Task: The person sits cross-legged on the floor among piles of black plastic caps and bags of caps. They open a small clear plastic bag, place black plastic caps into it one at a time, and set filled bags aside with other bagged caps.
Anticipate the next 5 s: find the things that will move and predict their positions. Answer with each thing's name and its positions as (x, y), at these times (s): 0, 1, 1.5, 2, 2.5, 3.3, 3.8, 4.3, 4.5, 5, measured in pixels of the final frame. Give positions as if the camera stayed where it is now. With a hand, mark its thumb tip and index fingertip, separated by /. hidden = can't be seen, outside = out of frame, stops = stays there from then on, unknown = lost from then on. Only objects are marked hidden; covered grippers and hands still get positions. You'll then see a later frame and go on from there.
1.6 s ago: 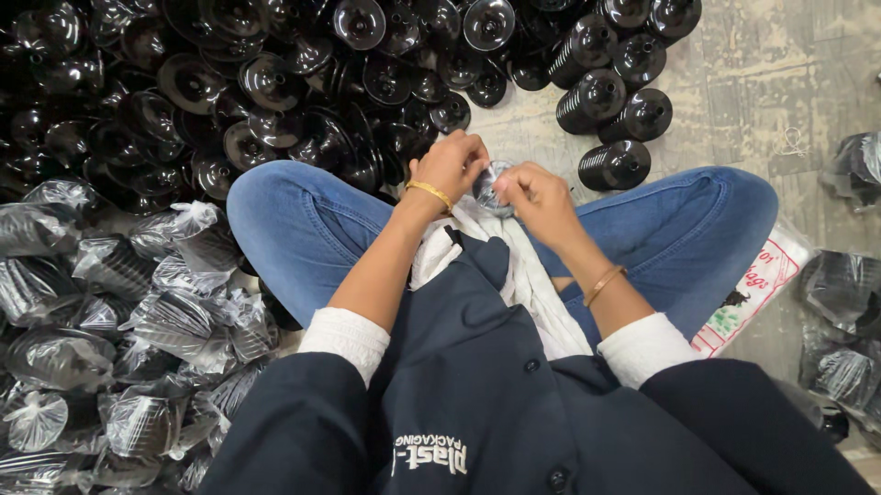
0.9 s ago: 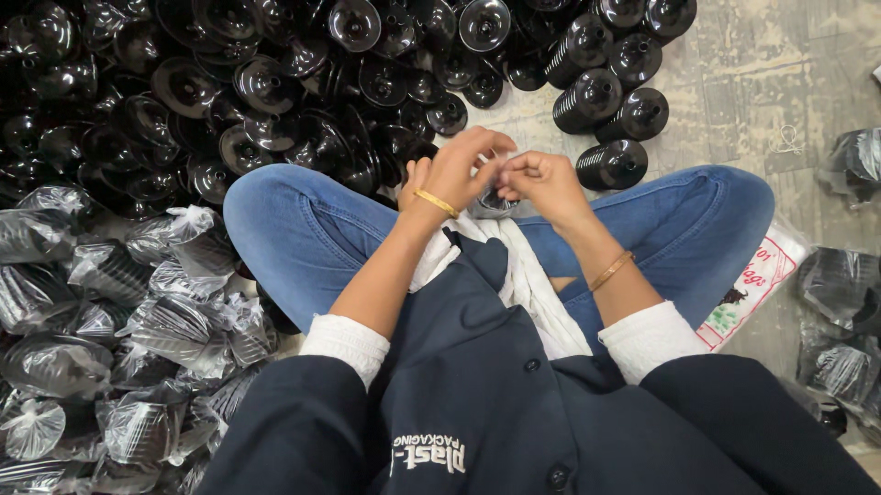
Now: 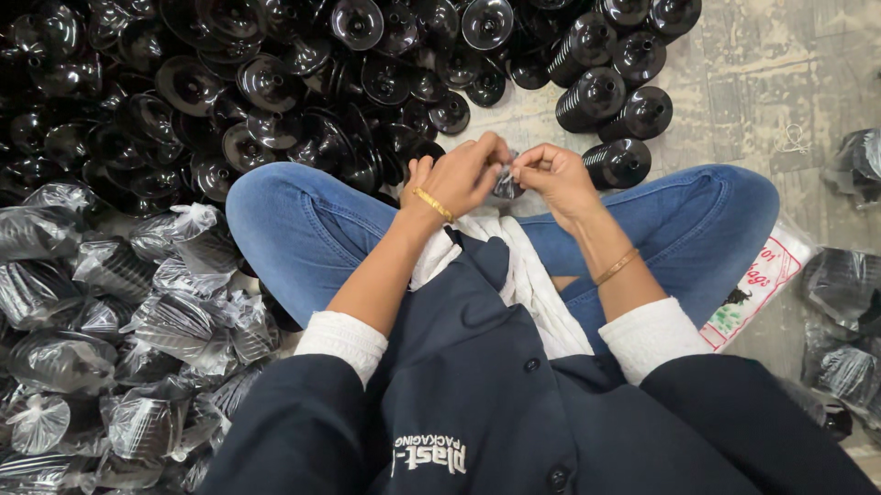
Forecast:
clear plastic bag: hidden hidden hidden hidden hidden hidden hidden (817, 187) (738, 157) (506, 227)
left hand: (492, 173)/(495, 159) (486, 177)/(488, 179) (478, 174)/(476, 163) (483, 158)/(482, 151) (468, 142)/(469, 141) (476, 170)/(487, 146) (477, 170)/(488, 151) (479, 138)/(488, 145) (515, 150)/(542, 190) (528, 175)/(538, 174)
right hand: (516, 171)/(518, 165) (500, 185)/(499, 179) (503, 191)/(502, 186) (497, 202)/(523, 144) (830, 190)/(870, 179) (787, 193)/(789, 177) (731, 228)/(733, 226) (854, 206)/(862, 199) (644, 201)/(654, 199) (556, 178)/(551, 161)

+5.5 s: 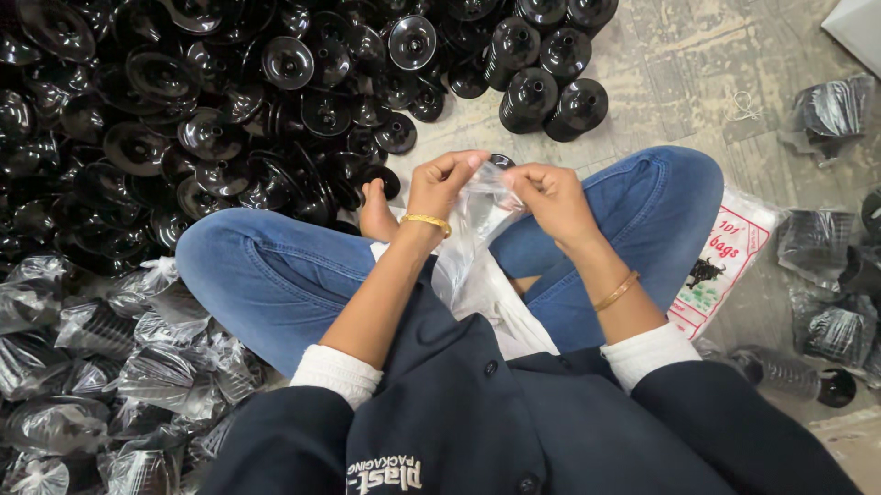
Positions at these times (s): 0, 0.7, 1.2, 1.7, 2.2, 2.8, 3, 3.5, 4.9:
stack of black caps: (498, 165) (498, 165) (498, 165) (498, 165) (498, 165) (427, 203) (413, 204) (454, 180) (414, 200)
clear plastic bag: (472, 227) (500, 200) (503, 264) (504, 195) (504, 198) (457, 207) (457, 203) (467, 168) (474, 185)
left hand: (477, 161)/(485, 158) (457, 173)/(454, 195) (468, 236)/(464, 241) (479, 175)/(476, 181) (476, 166)/(465, 164) (479, 122)/(468, 118) (487, 110)/(476, 106) (462, 112)/(456, 115) (466, 154)/(465, 151)
right hand: (508, 177)/(500, 178) (580, 166)/(562, 192) (560, 239)/(546, 237) (542, 174)/(539, 172) (517, 171)/(513, 164) (500, 159)/(477, 168) (490, 182)/(473, 178) (505, 175)/(505, 162) (489, 194)/(496, 187)

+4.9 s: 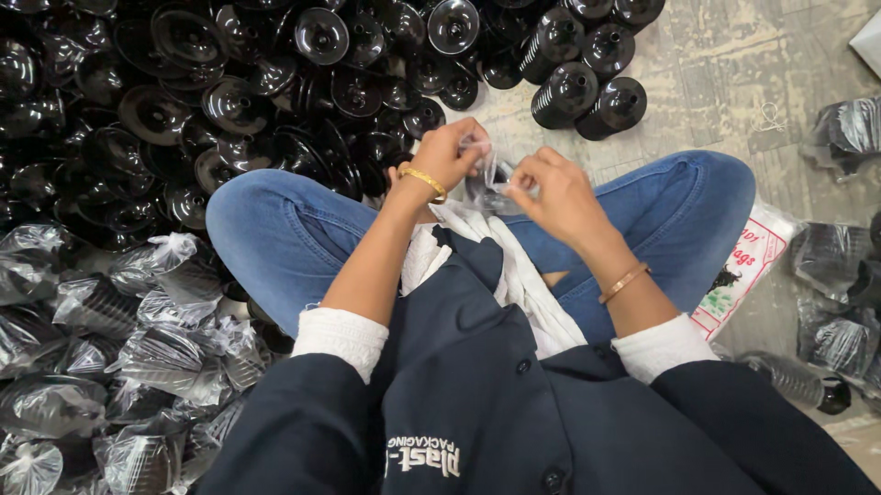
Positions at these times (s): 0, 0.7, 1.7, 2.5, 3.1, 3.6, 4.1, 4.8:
clear plastic bag: (491, 179) (499, 190) (496, 194) (492, 194) (500, 194) (494, 196) (488, 194) (494, 190)
left hand: (484, 147)/(483, 143) (506, 166)/(506, 160) (492, 182)/(509, 141) (499, 172)/(508, 163) (498, 182)/(510, 152) (495, 178)/(496, 164) (483, 178)/(505, 149) (493, 173)/(505, 153)
right hand: (508, 189)/(516, 181) (529, 160)/(522, 163) (514, 171)/(511, 173) (508, 174)/(506, 174) (513, 164)/(501, 173) (516, 167)/(505, 170) (506, 192)/(499, 183) (505, 172)/(506, 165)

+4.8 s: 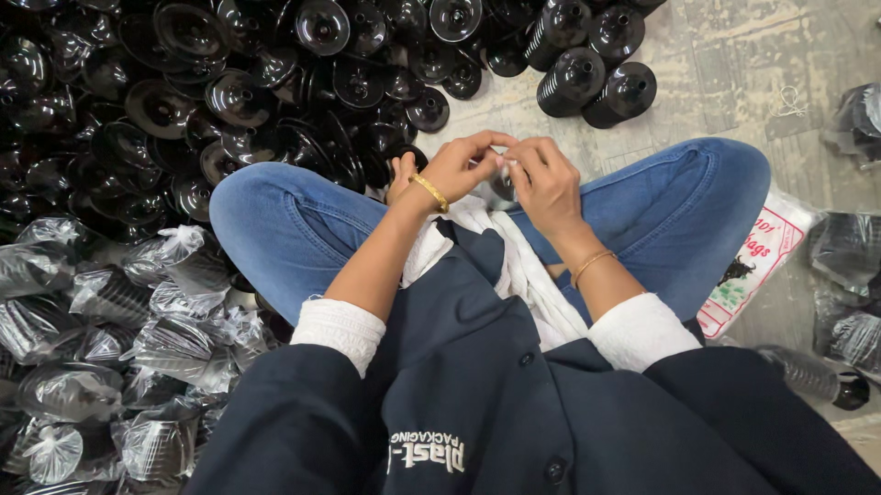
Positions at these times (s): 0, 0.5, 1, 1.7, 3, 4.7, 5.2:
stack of black caps: (501, 184) (500, 181) (487, 181) (506, 186) (494, 184) outside outside
clear plastic bag: (501, 180) (500, 175) (486, 176) (506, 183) (495, 180) outside outside
stack of black caps: (621, 95) (621, 95) (621, 95) (621, 95) (621, 95) (621, 95) (508, 159)
left hand: (499, 163)/(512, 143) (485, 154)/(481, 153) (478, 145)/(475, 145) (498, 159)/(497, 150) (491, 160)/(504, 138) (475, 141)/(477, 132) (485, 164)/(490, 133)
right hand: (512, 162)/(512, 155) (517, 165)/(523, 161) (495, 195)/(500, 183) (517, 152)/(517, 148) (512, 160)/(511, 153) (824, 117)/outside (518, 178)/(522, 144)

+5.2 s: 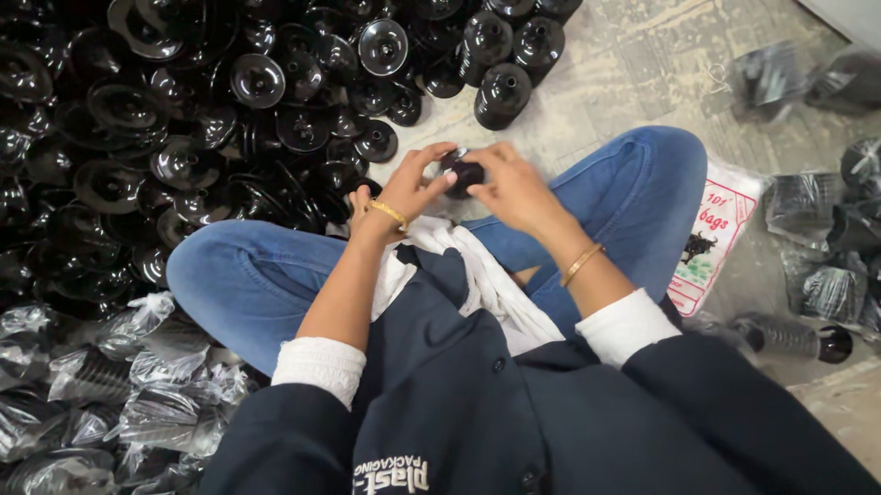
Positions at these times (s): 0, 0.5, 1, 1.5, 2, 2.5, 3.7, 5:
stack of black caps: (461, 175) (458, 176) (458, 175) (456, 171) (456, 171) (456, 171) (456, 171) (427, 230)
clear plastic bag: hidden hidden (715, 172) (647, 111) (451, 231) (451, 221) (465, 193) (446, 220)
left hand: (448, 180)/(448, 149) (444, 185)/(442, 149) (445, 184)/(441, 149) (440, 159)/(480, 196) (466, 176)/(474, 174) (450, 160)/(456, 153) (439, 170)/(428, 160) (464, 138)/(462, 142)
right hand: (480, 189)/(478, 156) (725, 161)/(713, 148) (696, 180)/(695, 182) (580, 165)/(587, 159) (479, 189)/(479, 175) (488, 176)/(477, 175) (484, 156)/(485, 154) (490, 171)/(473, 195)

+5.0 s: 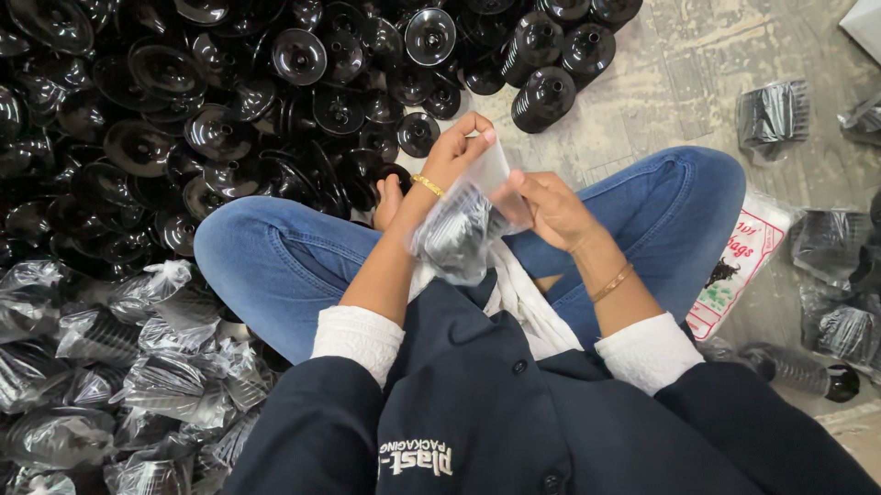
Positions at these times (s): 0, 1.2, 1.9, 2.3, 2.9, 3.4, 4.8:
stack of black caps: (460, 227) (465, 189) (463, 186) (473, 167) (463, 181) (471, 186) (476, 202)
clear plastic bag: (465, 217) (468, 174) (464, 175) (479, 153) (466, 169) (476, 171) (482, 189)
crumpled clear plastic bag: hidden (395, 187) (400, 176) (427, 177) (406, 212) stops
left hand: (492, 137)/(489, 140) (416, 129)/(397, 124) (385, 174)/(373, 164) (429, 151)/(415, 150) (458, 183)/(467, 125) (466, 139)/(458, 139) (486, 168)/(483, 161)
right hand: (517, 173)/(496, 195) (498, 186)/(485, 184) (494, 184)/(481, 181) (498, 153)/(488, 153) (481, 203)/(477, 195) (505, 175)/(510, 151) (496, 161)/(503, 144)

